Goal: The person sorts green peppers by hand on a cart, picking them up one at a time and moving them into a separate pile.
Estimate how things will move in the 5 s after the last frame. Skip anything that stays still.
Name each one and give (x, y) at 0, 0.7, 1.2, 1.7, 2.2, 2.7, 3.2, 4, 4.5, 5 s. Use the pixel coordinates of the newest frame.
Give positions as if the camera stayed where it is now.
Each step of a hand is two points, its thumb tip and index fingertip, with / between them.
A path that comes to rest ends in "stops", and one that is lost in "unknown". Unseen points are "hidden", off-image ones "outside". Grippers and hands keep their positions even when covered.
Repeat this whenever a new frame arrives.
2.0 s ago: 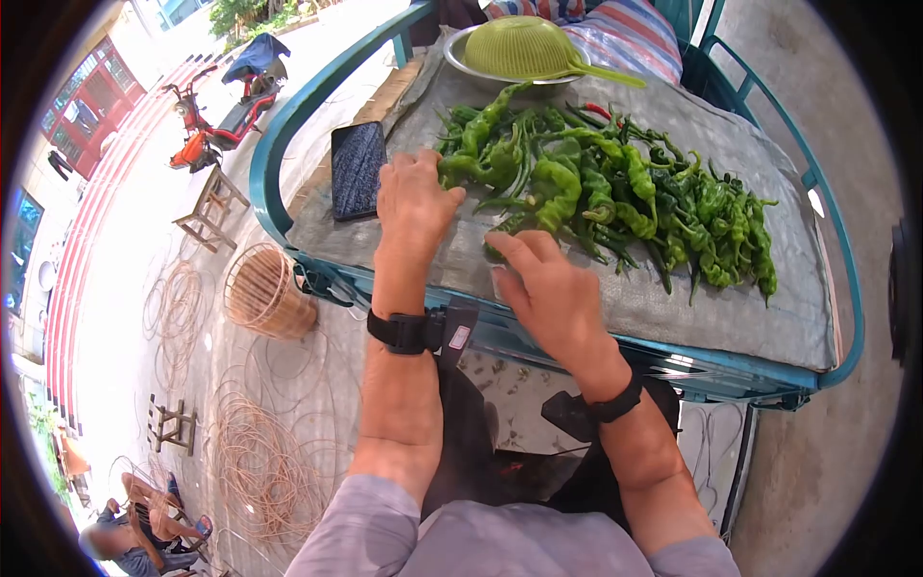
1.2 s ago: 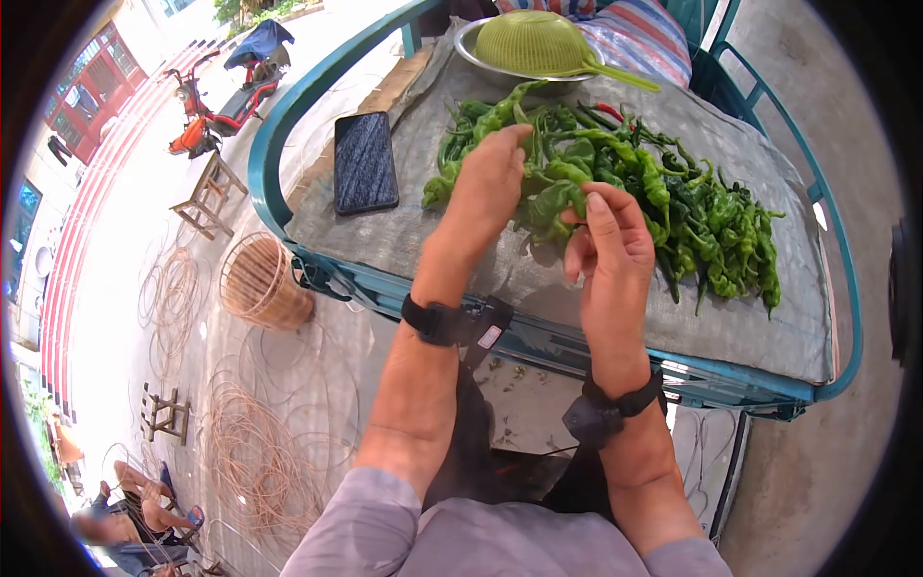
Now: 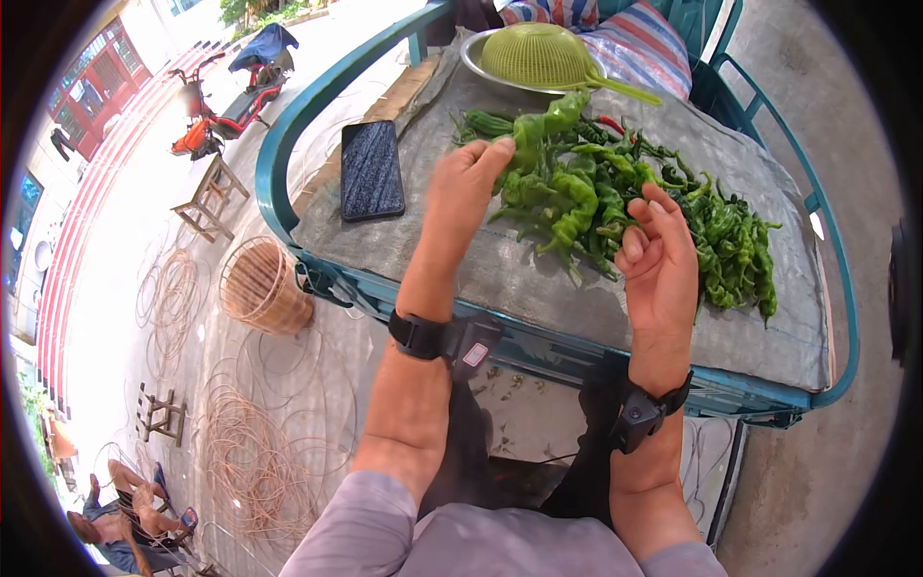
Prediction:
long light green pepper: (537, 133) (523, 95) (505, 148) hidden hidden hidden hidden hidden hidden hidden
plump wrinkled green pepper: hidden hidden hidden (532, 150) (457, 206) stops
large curved green pepper: (577, 205) (577, 205) (577, 205) (577, 205) (577, 205) (577, 205) (577, 205) (558, 188) (553, 203) (544, 196)
slender twisted green pepper: hidden hidden hidden hidden hidden hidden hidden hidden (575, 116) (533, 104)
left hand: (513, 144)/(505, 161) (513, 157)/(486, 133) (498, 214)/(475, 189) (504, 198)/(495, 158) (513, 163)/(515, 152) (482, 178)/(484, 171) (559, 219)/(559, 170) (562, 194)/(530, 157) (547, 152)/(535, 145) (509, 136)/(534, 134)
right hand: (660, 206)/(648, 187) (671, 233)/(659, 222) (674, 243)/(663, 234) (670, 246)/(660, 239) unknown

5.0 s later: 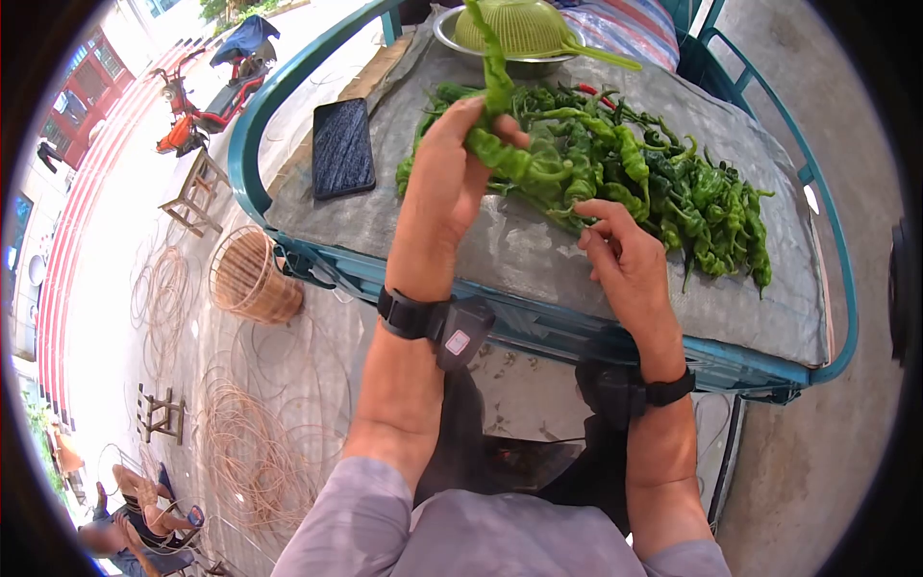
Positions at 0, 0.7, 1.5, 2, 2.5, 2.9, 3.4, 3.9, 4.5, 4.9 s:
slender twisted green pepper: (495, 65) (480, 96) hidden hidden hidden hidden hidden hidden hidden hidden
thick crinkled green pepper: hidden (541, 163) (520, 135) (513, 126) (524, 134) (510, 107) (528, 125) (510, 136) hidden hidden
tapered lime green pepper: (633, 157) (633, 157) (633, 157) (633, 157) (633, 157) (633, 157) (633, 157) (633, 157) (644, 137) (569, 109)
left hand: (471, 99)/(497, 96) (491, 147)/(482, 99) (492, 125)/(492, 133) (490, 139)/(466, 140) (521, 152)/(524, 114) (501, 125)/(474, 109) (519, 131)/(508, 100) (599, 209)/(599, 175) (551, 134)/(526, 139) (527, 163)/(508, 181)
right hand: (587, 240)/(582, 210) (583, 241)/(577, 212) (588, 244)/(582, 220) (587, 247)/(578, 231) (586, 246)/(577, 232) (593, 247)/(585, 233) (594, 249)/(587, 233) (649, 204)/(660, 181) (650, 186)/(649, 188) (599, 167)/(601, 164)

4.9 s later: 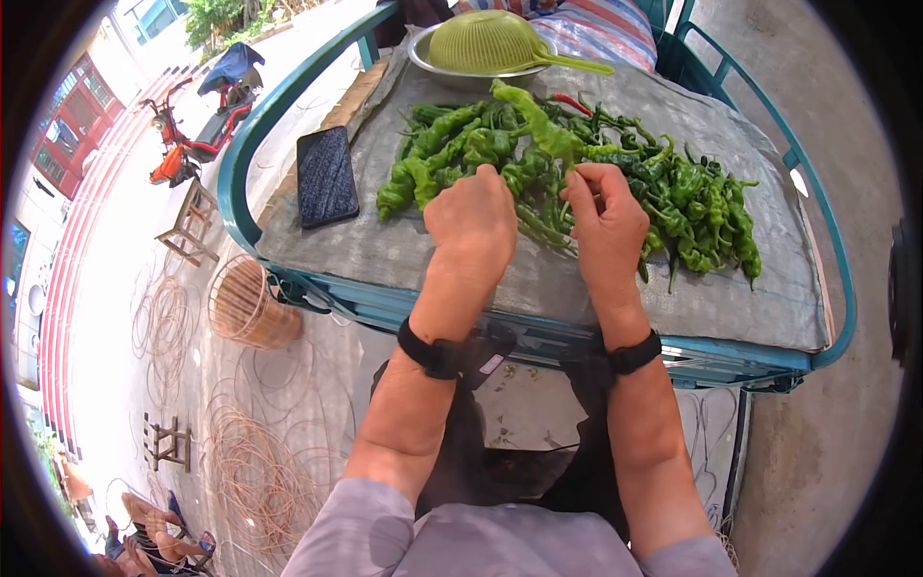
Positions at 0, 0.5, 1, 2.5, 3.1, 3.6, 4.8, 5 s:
tapered lime green pepper: (538, 123) (507, 139) stops
thin dark green pepper: hidden hidden hidden hidden (602, 184) (683, 119) hidden hidden
small light green pepper: hidden hidden hidden hidden hidden (612, 163) (567, 100) (468, 162)
left hand: (501, 179)/(485, 198) (549, 182)/(545, 177) (561, 201)/(564, 181) (560, 192)/(549, 171) (558, 194)/(544, 161) (558, 202)/(549, 181) (554, 204)/(548, 199) (548, 198)/(544, 166)
right hand: (570, 177)/(573, 173) (620, 167)/(625, 153) (576, 143)/(575, 112) (567, 82)/(567, 77) (617, 186)/(592, 169) (688, 95)/(703, 69) (631, 125)/(630, 99) (586, 111)/(594, 96)

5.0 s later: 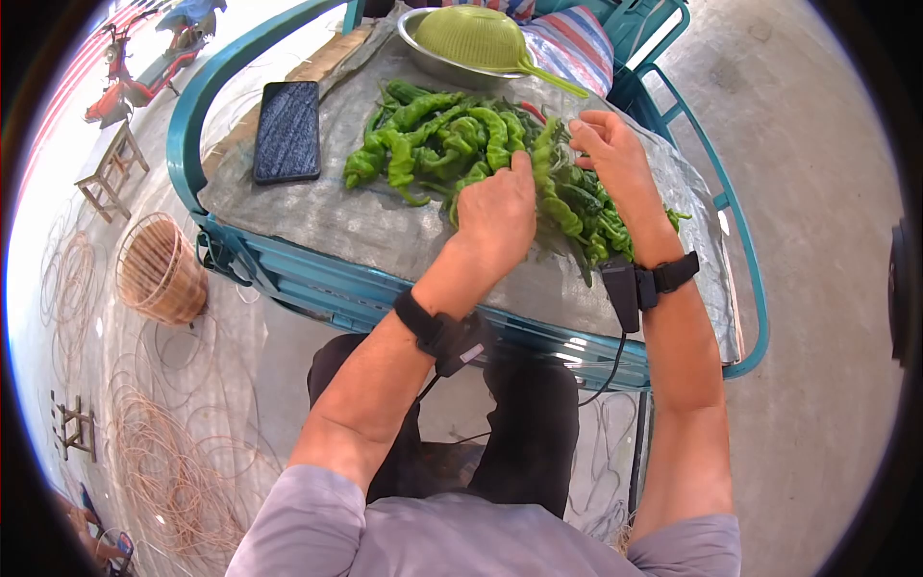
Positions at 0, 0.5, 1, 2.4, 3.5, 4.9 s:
curved dark green pepper: (577, 198) (585, 192) (608, 104) (588, 140) hidden hidden
wrinkled green pepper with stem: hidden hidden hidden (507, 130) (503, 128) (538, 117)
left hand: (518, 197)/(521, 167) (550, 225)/(568, 206) (556, 237)/(565, 226) (497, 143)/(487, 118) (489, 151)/(489, 126) (524, 153)/(527, 126)
right hand: (573, 128)/(580, 116) (600, 205)/(603, 191) (644, 128)/(640, 120) (596, 147)/(605, 134) (596, 142)/(598, 137) (548, 220)/(564, 196)

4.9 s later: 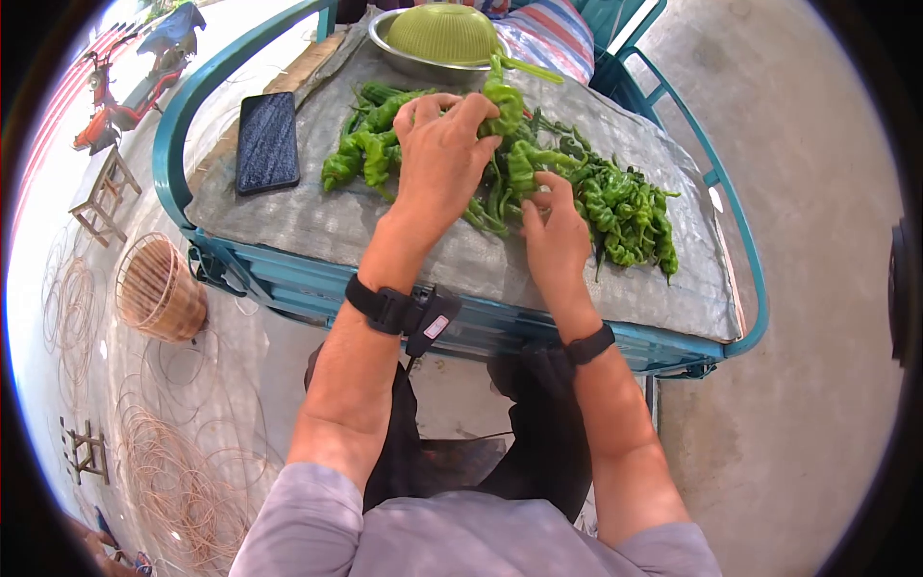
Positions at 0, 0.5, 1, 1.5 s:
wrinkled green pepper with stem: (503, 104) (520, 96) (583, 145) (548, 135)
short bumpy green pepper: (522, 170) (518, 167) (614, 202) (607, 201)
left hand: (493, 140)/(493, 114) (514, 138)/(511, 111) (566, 180)/(576, 158) (560, 195)/(565, 180)
right hand: (527, 206)/(541, 181) (537, 196)/(539, 176) (615, 214)/(623, 198) (617, 217)/(633, 198)

